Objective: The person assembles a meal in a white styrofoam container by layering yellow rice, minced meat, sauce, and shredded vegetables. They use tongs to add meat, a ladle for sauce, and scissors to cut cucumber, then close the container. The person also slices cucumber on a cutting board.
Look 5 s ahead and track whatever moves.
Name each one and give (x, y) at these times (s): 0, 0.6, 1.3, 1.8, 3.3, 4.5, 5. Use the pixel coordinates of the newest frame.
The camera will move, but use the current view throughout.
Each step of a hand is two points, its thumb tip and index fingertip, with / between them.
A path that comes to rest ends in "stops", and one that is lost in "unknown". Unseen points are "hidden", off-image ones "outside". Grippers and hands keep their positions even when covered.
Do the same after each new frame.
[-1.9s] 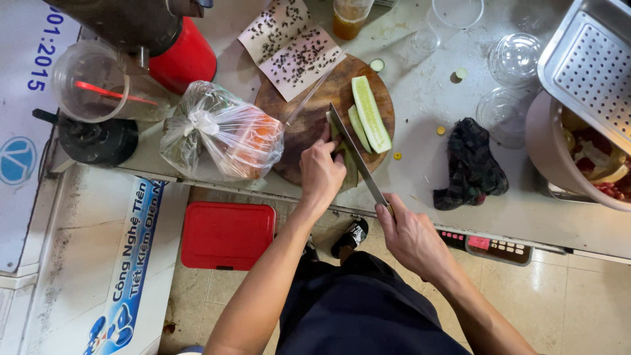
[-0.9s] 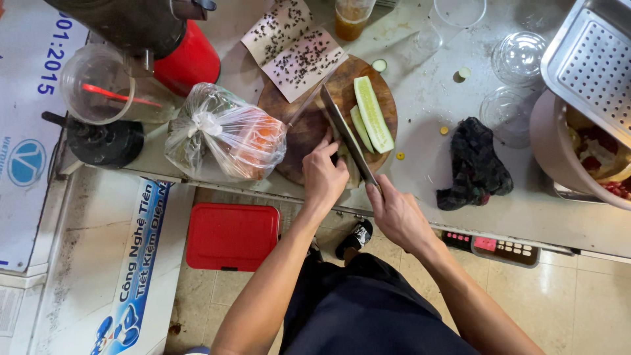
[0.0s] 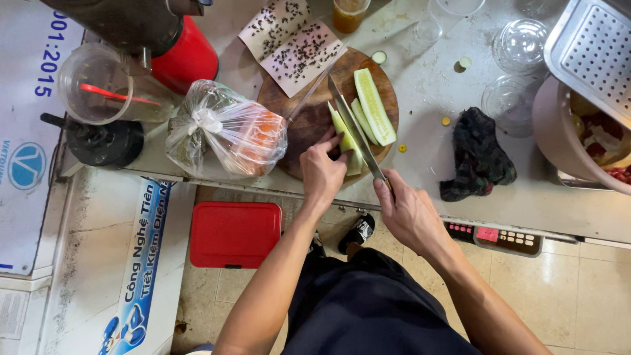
cleaver with wooden handle: (363, 144) (360, 150) (368, 155) (359, 151) (362, 150) (355, 157) (359, 151)

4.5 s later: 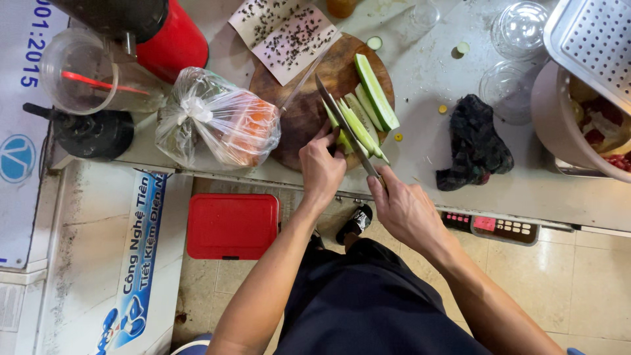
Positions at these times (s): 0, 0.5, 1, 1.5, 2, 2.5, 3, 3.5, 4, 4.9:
cleaver with wooden handle: (353, 143) (356, 136) (356, 150) (351, 140) (350, 144) (379, 137) (380, 132) (386, 135) (365, 143) (399, 131)
cucumber strips: (352, 129) (355, 127) (356, 127) (356, 124) (358, 126) (377, 108) (359, 102) (370, 102) (370, 105) (338, 128)
cucumber half: (377, 92) (377, 92) (377, 92) (377, 92) (377, 92) (377, 92) (377, 92) (377, 92) (377, 92) (333, 56)
left hand: (338, 146)/(341, 126) (339, 145)/(337, 128) (336, 145)/(338, 132) (334, 142)/(336, 132) (333, 141)/(337, 129) (325, 119)/(320, 111) (343, 110)/(329, 88) (364, 115)/(340, 96) (368, 101)/(347, 84) (339, 59)/(323, 41)
right hand: (372, 177)/(377, 173) (371, 169)/(374, 162) (371, 184)/(375, 178) (369, 179)/(373, 177) (365, 182)/(369, 178) (379, 160)/(381, 155) (385, 173)/(391, 146) (387, 170)/(392, 147) (371, 182)/(373, 154) (410, 164)/(410, 146)

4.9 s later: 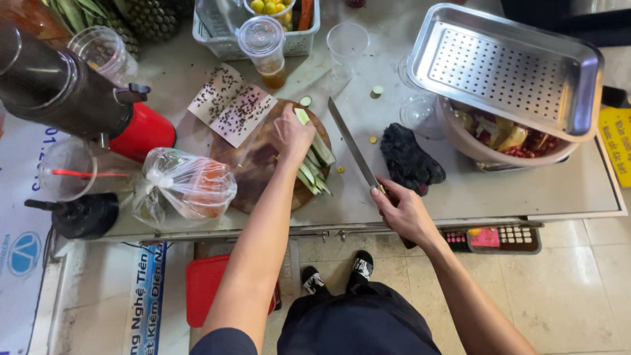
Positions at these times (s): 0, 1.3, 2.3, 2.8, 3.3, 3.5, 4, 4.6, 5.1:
cleaver with wooden handle: (362, 166) (355, 161) (343, 197) (466, 189) outside outside outside outside outside
cucumber strips: (313, 172) (306, 162) (306, 145) (407, 97) outside outside outside outside outside
cucumber half: (305, 119) (321, 91) (321, 91) (321, 91) (321, 91) (321, 91) hidden hidden hidden
left hand: (310, 120)/(296, 110) (287, 163)/(261, 152) (317, 148)/(306, 125) (414, 103)/(415, 64) outside outside outside outside outside
right hand: (375, 191)/(376, 177) (361, 200)/(359, 183) (347, 207)/(335, 207) (428, 200)/(406, 183) outside outside outside outside outside

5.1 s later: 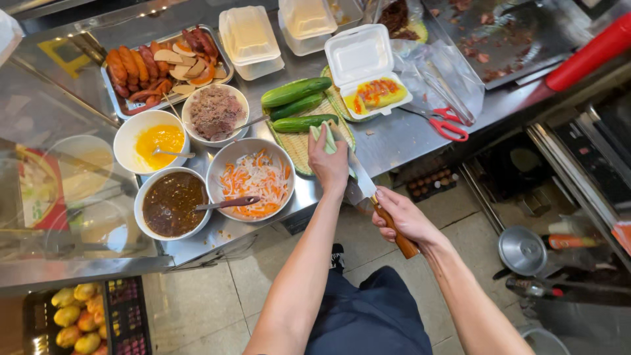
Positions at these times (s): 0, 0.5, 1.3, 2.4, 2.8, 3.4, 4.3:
cleaver with wooden handle: (368, 188) (407, 64) (406, 75) (414, 26) (467, 38) (546, 58) (546, 58)
cucumber strips: (329, 142) (291, 136) (283, 147) stops
white styrofoam container with yellow rice: (368, 73) (368, 73) (314, 88) (303, 84) (368, 82) (540, 33) (502, 107)
left hand: (340, 143)/(324, 125) (284, 128)/(264, 123) (301, 130)/(296, 134) (272, 112)/(287, 100) (332, 101)/(346, 96) (505, 43)/(522, 44) (457, 117)/(473, 121)
right hand: (377, 193)/(367, 200) (403, 129)/(397, 113) (390, 147)/(403, 119) (375, 103)/(384, 84) (375, 104)/(379, 89) outside outside

